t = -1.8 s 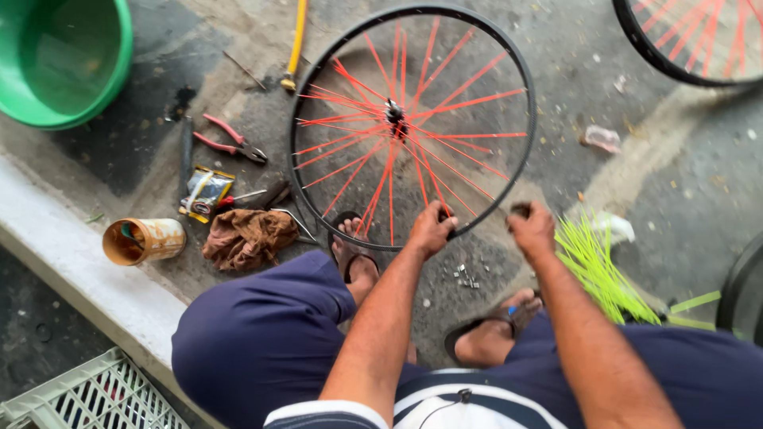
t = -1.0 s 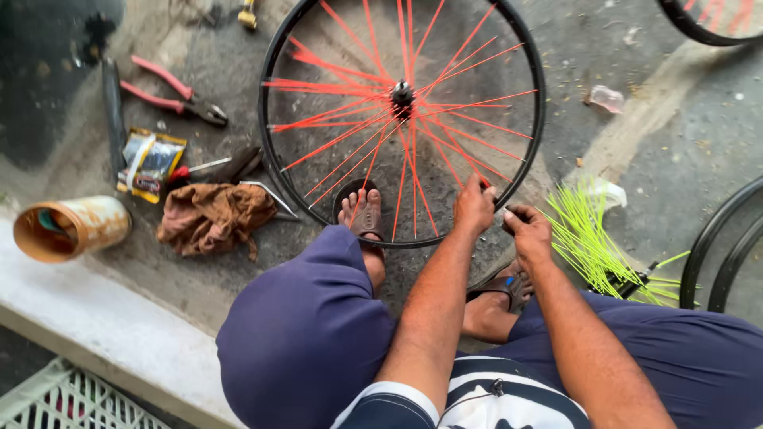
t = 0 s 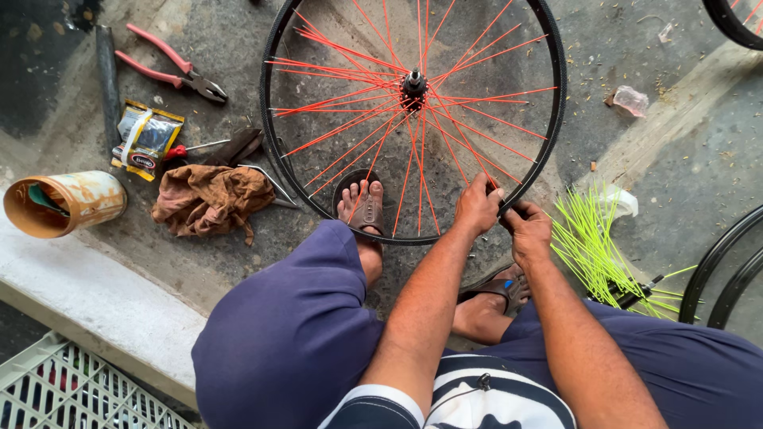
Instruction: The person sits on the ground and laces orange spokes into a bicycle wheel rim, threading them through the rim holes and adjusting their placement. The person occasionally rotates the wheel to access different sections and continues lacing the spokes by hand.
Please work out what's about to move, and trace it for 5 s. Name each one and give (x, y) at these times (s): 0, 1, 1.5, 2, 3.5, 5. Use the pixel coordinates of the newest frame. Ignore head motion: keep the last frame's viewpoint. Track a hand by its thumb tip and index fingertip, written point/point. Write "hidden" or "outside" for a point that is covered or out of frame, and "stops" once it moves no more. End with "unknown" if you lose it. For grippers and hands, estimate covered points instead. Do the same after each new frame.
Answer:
black bicycle wheel with orange spokes: (412, 95) (412, 96) (412, 93) (410, 89) (403, 83) (435, 78)
left hand: (500, 191)/(492, 187) (507, 193)/(489, 183) (501, 195)/(487, 184) (494, 161)/(485, 159) (496, 182)/(496, 181) (506, 121)/(503, 113)
right hand: (506, 208)/(511, 203) (506, 209)/(511, 202) (502, 207)/(508, 199) (497, 206)/(503, 196) (488, 223)/(496, 222) (526, 250)/(526, 253)

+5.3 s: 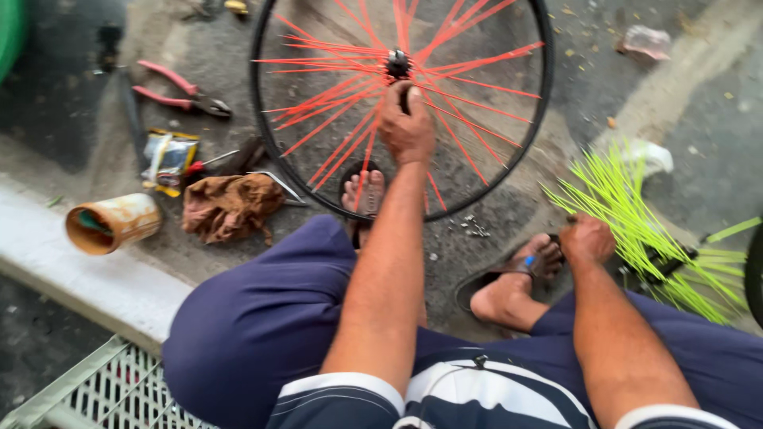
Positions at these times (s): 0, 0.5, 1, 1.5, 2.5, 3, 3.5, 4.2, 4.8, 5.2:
black bicycle wheel with orange spokes: (401, 69) (399, 63) (410, 85) (405, 84) (410, 80) (419, 62) (415, 79) (420, 70) stops
left hand: (412, 89)/(407, 84) (389, 81)/(386, 80) (399, 97)/(410, 100) (375, 97)/(382, 92) (357, 85)/(360, 85) (408, 143)/(397, 146) (473, 179)/(460, 173) (508, 173)/(495, 166) stops
right hand: (565, 228)/(571, 216) (555, 214)/(557, 214) (539, 189)/(538, 190) (492, 217)/(491, 218) (494, 218)/(493, 220) (500, 202)/(500, 201) (513, 224)/(511, 215) (521, 198)/(522, 192) (521, 194)/(523, 190) (516, 193)/(517, 190)

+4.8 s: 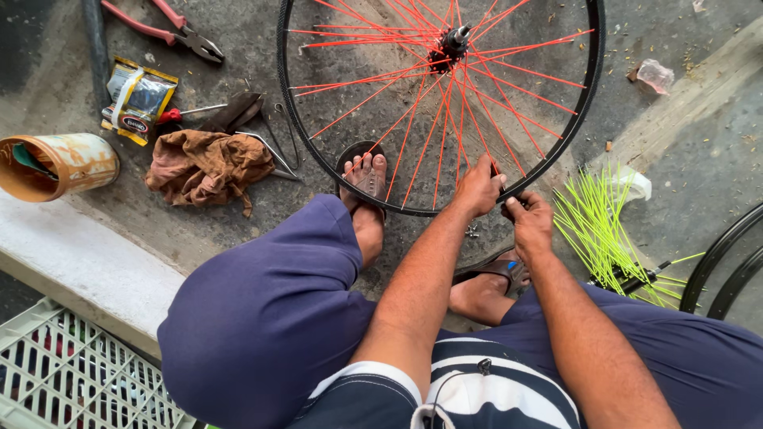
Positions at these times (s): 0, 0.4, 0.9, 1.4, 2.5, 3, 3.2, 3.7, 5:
left hand: (503, 176)/(494, 169) (503, 174)/(494, 168) (504, 176)/(498, 177) (498, 186)/(497, 180) (498, 183)/(494, 179) (498, 180)/(493, 177) (497, 183)/(494, 178) (496, 186)/(495, 179) (456, 157)/(451, 153)
right hand: (508, 199)/(510, 195) (504, 197)/(505, 194) (500, 198)/(500, 194) (499, 201)/(498, 193) (502, 203)/(500, 194) (501, 202)/(500, 192) (501, 202)/(501, 191) (502, 195)/(500, 190) (494, 197)/(493, 194)

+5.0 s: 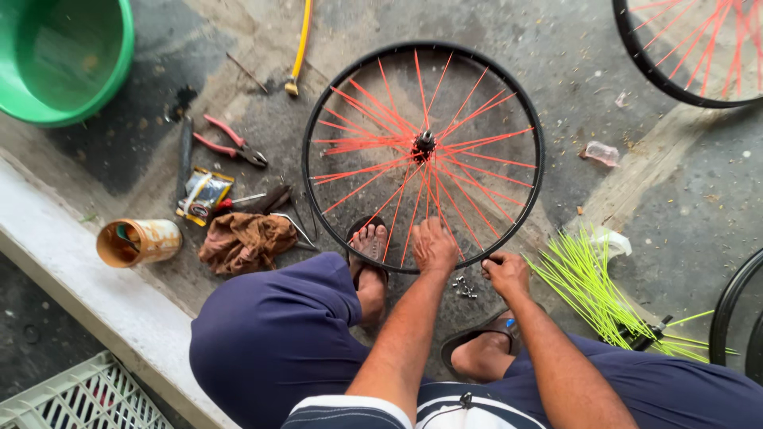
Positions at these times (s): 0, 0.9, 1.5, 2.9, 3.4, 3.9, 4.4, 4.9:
black bicycle wheel with orange spokes: (422, 155) (413, 181) (416, 168) (419, 168) (420, 167) (419, 164) (416, 160) (417, 167)
left hand: (444, 226)/(439, 223) (475, 267)/(468, 262) (486, 249)/(480, 242) (490, 254)/(484, 247) (493, 253)/(481, 240) (493, 249)/(479, 235) (480, 244)/(482, 234) (485, 252)/(486, 253)
right hand: (485, 262)/(485, 260) (511, 256)/(510, 248) (501, 268)/(505, 261) (498, 269)/(502, 263) stops

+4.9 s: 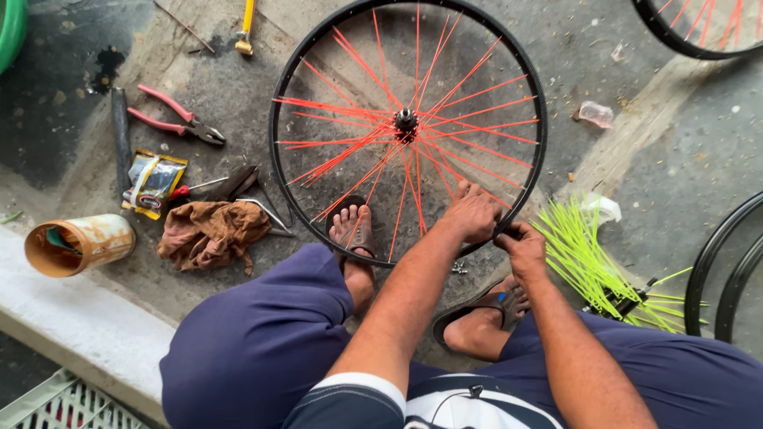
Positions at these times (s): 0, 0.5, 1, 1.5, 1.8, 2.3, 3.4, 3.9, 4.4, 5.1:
left hand: (490, 223)/(490, 223) (487, 224)/(486, 218) (484, 223)/(486, 220) (488, 222)/(488, 218) (490, 218)/(484, 219) (408, 133)/(390, 116) (399, 179)/(390, 170) (439, 160)/(420, 153) (419, 176)/(416, 172) (461, 239)/(449, 232)
right hand: (497, 236)/(499, 227) (500, 236)/(498, 225) (498, 231)/(498, 222) (498, 232)/(497, 222) (498, 233)/(497, 224) (504, 213)/(501, 219) (495, 213)/(496, 218) (498, 217)/(498, 221) (500, 215)/(498, 217) (499, 244)/(504, 237)

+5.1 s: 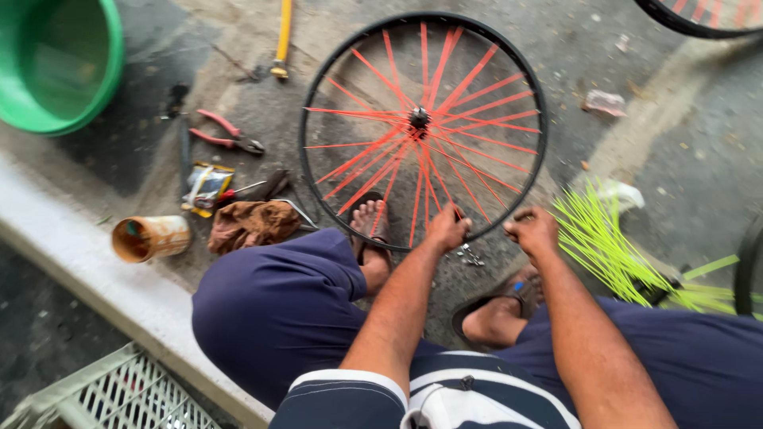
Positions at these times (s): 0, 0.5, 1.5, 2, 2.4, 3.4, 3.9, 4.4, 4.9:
black bicycle wheel with orange spokes: (423, 130) (420, 150) (395, 200) (394, 186) (401, 163) (404, 162) (406, 163) (409, 161) (411, 160)
left hand: (470, 224)/(460, 218) (464, 227)/(458, 227) (488, 267)/(476, 257) (485, 253)/(472, 248) (485, 240)/(475, 236) (489, 236)/(481, 232) (487, 235)/(480, 234) (484, 229)/(474, 227) (493, 252)/(493, 247)
right hand: (508, 226)/(514, 220) (506, 261)/(505, 251) (517, 316)/(516, 310) (497, 271)/(495, 265) (506, 258)/(507, 253) (500, 255)/(502, 247) stops

